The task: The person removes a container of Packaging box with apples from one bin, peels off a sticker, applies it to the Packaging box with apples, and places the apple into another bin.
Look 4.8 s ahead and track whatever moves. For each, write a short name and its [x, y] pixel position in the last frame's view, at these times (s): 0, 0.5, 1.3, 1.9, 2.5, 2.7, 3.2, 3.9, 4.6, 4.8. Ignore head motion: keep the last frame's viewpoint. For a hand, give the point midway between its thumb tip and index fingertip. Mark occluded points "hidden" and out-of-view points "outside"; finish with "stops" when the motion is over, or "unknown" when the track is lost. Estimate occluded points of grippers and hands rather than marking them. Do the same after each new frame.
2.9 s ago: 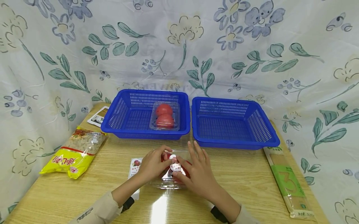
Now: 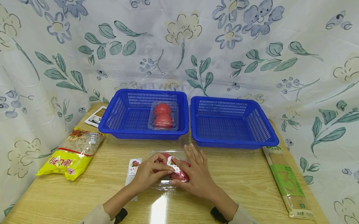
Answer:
left hand: [168, 173] [168, 176] [168, 166] [168, 165] [153, 162] [152, 164] [152, 167] stops

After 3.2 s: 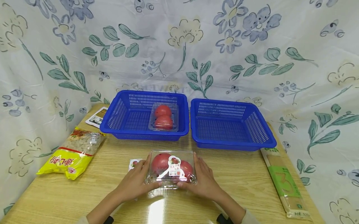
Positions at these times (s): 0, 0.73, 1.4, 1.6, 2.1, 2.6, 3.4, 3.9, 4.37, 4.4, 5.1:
clear plastic box of red apples: [172, 169] [171, 169] [173, 170] [173, 169] [175, 168] [181, 161] [207, 122] [218, 113] stops
white fruit label sticker: [174, 166] [173, 166] [176, 166] [177, 166] [179, 165] [185, 158] [211, 119] [220, 109] [216, 109] stops
left hand: [153, 167] [152, 168] [154, 167] [154, 168] [156, 165] [161, 158] [163, 150] [159, 152] [158, 153] [157, 153] [127, 128]
right hand: [183, 168] [182, 168] [184, 167] [184, 167] [186, 166] [192, 160] [218, 124] [225, 115] [222, 115] stops

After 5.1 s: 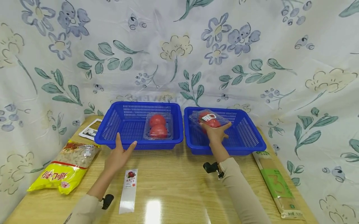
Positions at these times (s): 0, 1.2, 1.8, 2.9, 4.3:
clear plastic box of red apples: [208, 121] [209, 124] [208, 126] [205, 129] [206, 131]
white fruit label sticker: [209, 117] [208, 119] [207, 122] [205, 126] [205, 128]
left hand: [122, 137] [190, 138] [189, 138] [189, 138] [100, 131]
right hand: [214, 122] [213, 124] [212, 126] [204, 135] [162, 127]

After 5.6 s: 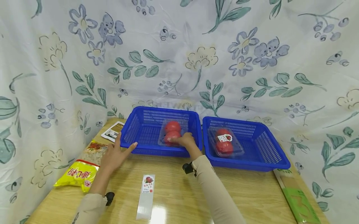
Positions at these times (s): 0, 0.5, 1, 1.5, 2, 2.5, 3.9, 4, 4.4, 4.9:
clear plastic box of red apples: [172, 133] [172, 132] [171, 132] [172, 128] [178, 126] [184, 141] [190, 205] [190, 204] [186, 195] [184, 189]
left hand: [123, 137] [123, 137] [123, 138] [123, 138] [124, 137] [141, 131] [172, 196] [172, 195] [168, 188] [166, 183]
right hand: [177, 136] [178, 130] [173, 128] [176, 124] [185, 122] [193, 136] [198, 192] [198, 189] [198, 177] [196, 171]

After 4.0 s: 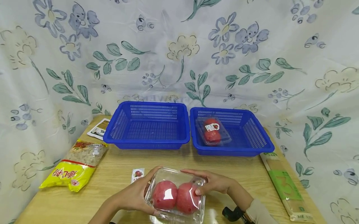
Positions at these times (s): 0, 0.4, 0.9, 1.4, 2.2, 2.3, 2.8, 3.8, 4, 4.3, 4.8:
clear plastic box of red apples: [177, 195] [173, 187] [172, 181] [174, 180] [172, 177] stops
white fruit label sticker: [138, 174] [138, 174] [138, 174] [138, 174] [138, 174] [138, 174] [138, 174] [137, 177] [135, 170] [139, 164] [156, 164]
white sticker backing strip: [137, 178] [137, 178] [137, 178] [137, 178] [137, 178] [137, 178] [140, 184] [134, 180] [131, 175] [136, 170] [153, 171]
left hand: [158, 188] [155, 181] [153, 177] [154, 177] [130, 184] [131, 186] [132, 180] [132, 178] [129, 176] [130, 169] [143, 171]
right hand: [185, 181] [185, 169] [183, 163] [187, 162] [192, 171] [192, 171] [195, 171] [194, 172] [193, 171] [186, 170] [154, 172]

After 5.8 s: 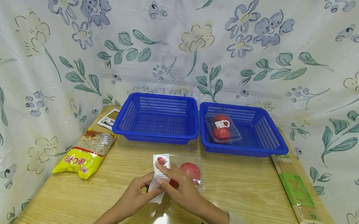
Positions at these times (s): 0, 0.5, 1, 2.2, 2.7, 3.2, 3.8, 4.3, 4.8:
white fruit label sticker: [162, 167] [165, 167] [181, 150] [181, 163] [179, 163] [181, 166] stops
white sticker backing strip: [159, 179] [159, 181] [157, 179] [155, 162] stops
left hand: [161, 184] [161, 184] [150, 182] [161, 156] [175, 157] [176, 159] [176, 160] [174, 158] [172, 156]
right hand: [153, 173] [156, 171] [179, 148] [178, 162] [176, 168] [174, 171] [173, 173] [173, 179] [175, 188]

